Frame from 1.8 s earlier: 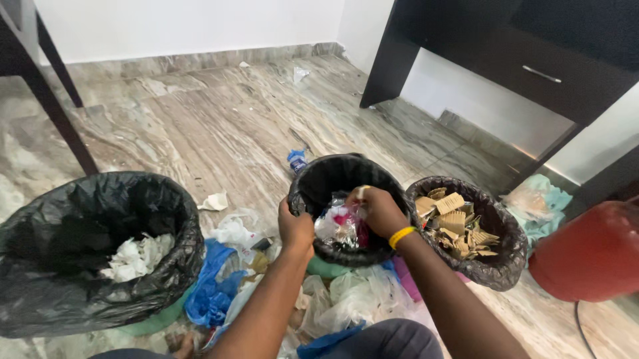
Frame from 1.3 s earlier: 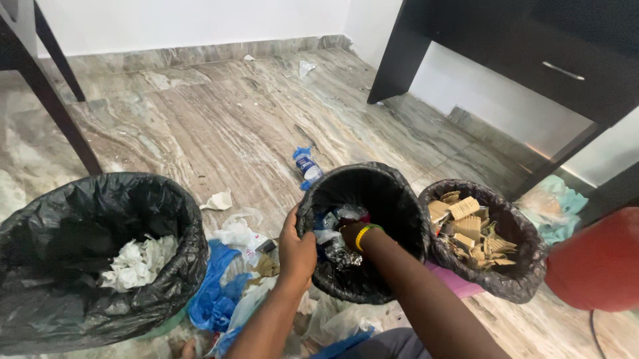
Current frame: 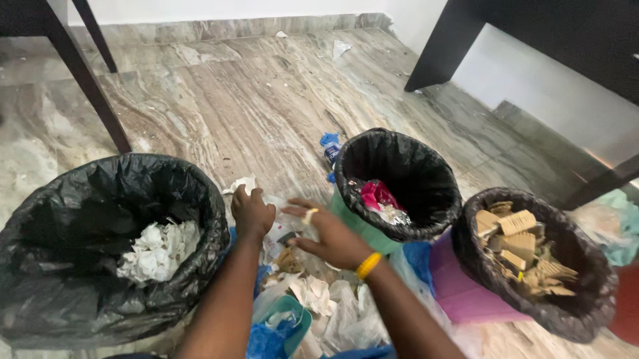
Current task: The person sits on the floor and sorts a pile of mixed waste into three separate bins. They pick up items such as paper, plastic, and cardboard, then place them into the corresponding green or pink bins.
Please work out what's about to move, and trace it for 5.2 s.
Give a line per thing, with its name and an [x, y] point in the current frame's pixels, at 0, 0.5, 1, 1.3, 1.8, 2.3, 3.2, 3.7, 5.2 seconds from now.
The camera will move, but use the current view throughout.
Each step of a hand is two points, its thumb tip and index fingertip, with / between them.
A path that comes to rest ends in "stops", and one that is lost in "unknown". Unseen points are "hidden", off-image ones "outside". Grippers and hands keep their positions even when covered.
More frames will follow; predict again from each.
green bin with loose black liner: [114, 251] [114, 251] [114, 251] [114, 251] [154, 242] [158, 243] [142, 228] [149, 223] [159, 229]
crumpled white paper scrap: [242, 184] [248, 186] [304, 157] [272, 154] [147, 213] [151, 228] stops
left hand: [271, 206]/[260, 190] [270, 207]/[259, 191] [300, 176]/[302, 169] [251, 163]/[244, 144] [42, 226]/[36, 211] [65, 209]/[67, 183] [26, 226]/[52, 235] [21, 231]/[41, 228] [60, 253]/[65, 234]
right hand: [292, 244]/[285, 211] [276, 217]/[273, 206] [300, 177]/[301, 152] [270, 165]/[268, 146] [164, 216]/[142, 209] [186, 198]/[172, 185] [227, 227]/[218, 210] [233, 221]/[229, 210] [211, 261]/[210, 264]

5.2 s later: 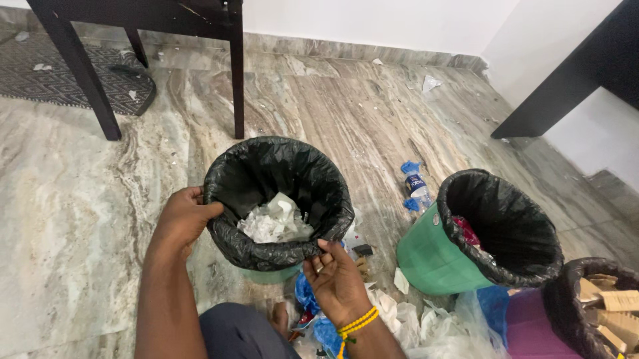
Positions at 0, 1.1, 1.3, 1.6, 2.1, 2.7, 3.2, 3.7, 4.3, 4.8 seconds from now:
green bin with loose black liner: [279, 207] [251, 207] stops
crumpled blue plastic piece: [306, 291] [324, 296] [321, 290] [363, 229] [496, 230] [478, 218] [483, 228] stops
left hand: [222, 206]/[223, 193] [361, 225]/[362, 209] [337, 272]/[331, 248] [356, 237]/[361, 226] [487, 245]/[498, 234] [474, 217]/[472, 217] [511, 200]/[506, 198] [453, 227]/[451, 219] [340, 257]/[338, 226] [340, 252]/[344, 231]
right hand: [327, 244]/[324, 246] [326, 259]/[321, 247] [330, 263]/[327, 252] [377, 243]/[374, 225] [488, 235]/[501, 225] [490, 231]/[480, 225] [518, 209]/[516, 202] [447, 233]/[448, 209] [372, 267]/[367, 257] [365, 253]/[369, 250]

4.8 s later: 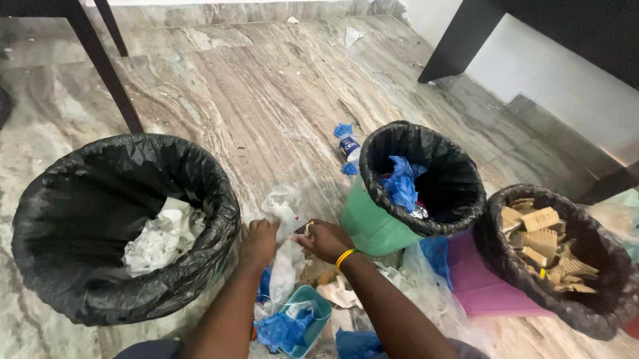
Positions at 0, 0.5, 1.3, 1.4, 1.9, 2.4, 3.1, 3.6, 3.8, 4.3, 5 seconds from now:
thin white plastic bag: [283, 206] [295, 206] [337, 215] [341, 205] [436, 196] [419, 195] [426, 190] stops
translucent white plastic piece: [285, 269] [285, 269] [285, 269] [285, 269] hidden hidden [294, 256] [322, 253] [325, 240] [395, 208] [411, 178]
left hand: [277, 242]/[277, 219] [297, 215]/[286, 195] [332, 234]/[342, 223] [330, 228]/[344, 217] [429, 207]/[431, 197] [402, 178]/[405, 175] [293, 271]/[291, 248] [313, 246]/[317, 229] [319, 244]/[322, 225] [392, 238]/[396, 213] [416, 179]/[412, 173]
right hand: [298, 241]/[303, 236] [301, 213]/[295, 199] [347, 233]/[332, 206] [345, 257]/[327, 221] [453, 211]/[458, 178] [438, 187]/[429, 178] [303, 273]/[301, 244] [331, 242]/[331, 229] [339, 245]/[332, 223] [403, 221]/[407, 210] [431, 184]/[420, 175]

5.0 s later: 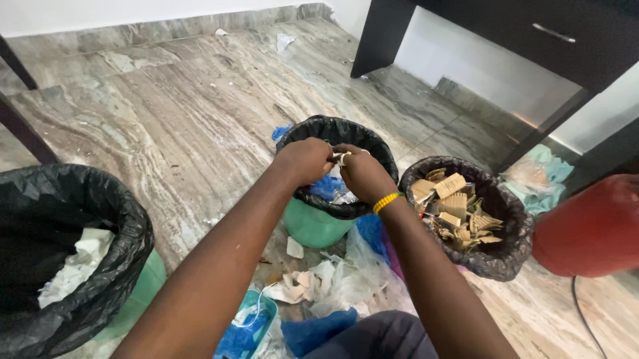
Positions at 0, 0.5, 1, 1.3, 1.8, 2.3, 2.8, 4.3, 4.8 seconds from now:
translucent white plastic piece: [337, 166] [313, 157] stops
bunch of brown cardboard scraps: [260, 272] [260, 272] [256, 268] [253, 267] [259, 266] [272, 248] [366, 208] [441, 198] [457, 217]
blue plastic bag: [318, 330] [318, 330] [318, 330] [318, 330] [318, 330] [318, 330] [318, 330] [318, 330] [304, 313]
left hand: [329, 164]/[326, 160] [238, 228]/[235, 223] [242, 262]/[242, 240] [245, 262]/[243, 244] [238, 257]/[247, 243] [259, 250]/[263, 231] [360, 204]/[359, 195] [454, 229]/[436, 226] [292, 301]/[299, 288]
right hand: [342, 167]/[331, 160] [253, 227]/[243, 217] [255, 248]/[254, 242] [248, 262]/[251, 249] [269, 262]/[262, 250] [278, 247]/[268, 235] [367, 238]/[374, 201] [458, 204]/[456, 192] [315, 305]/[321, 293]

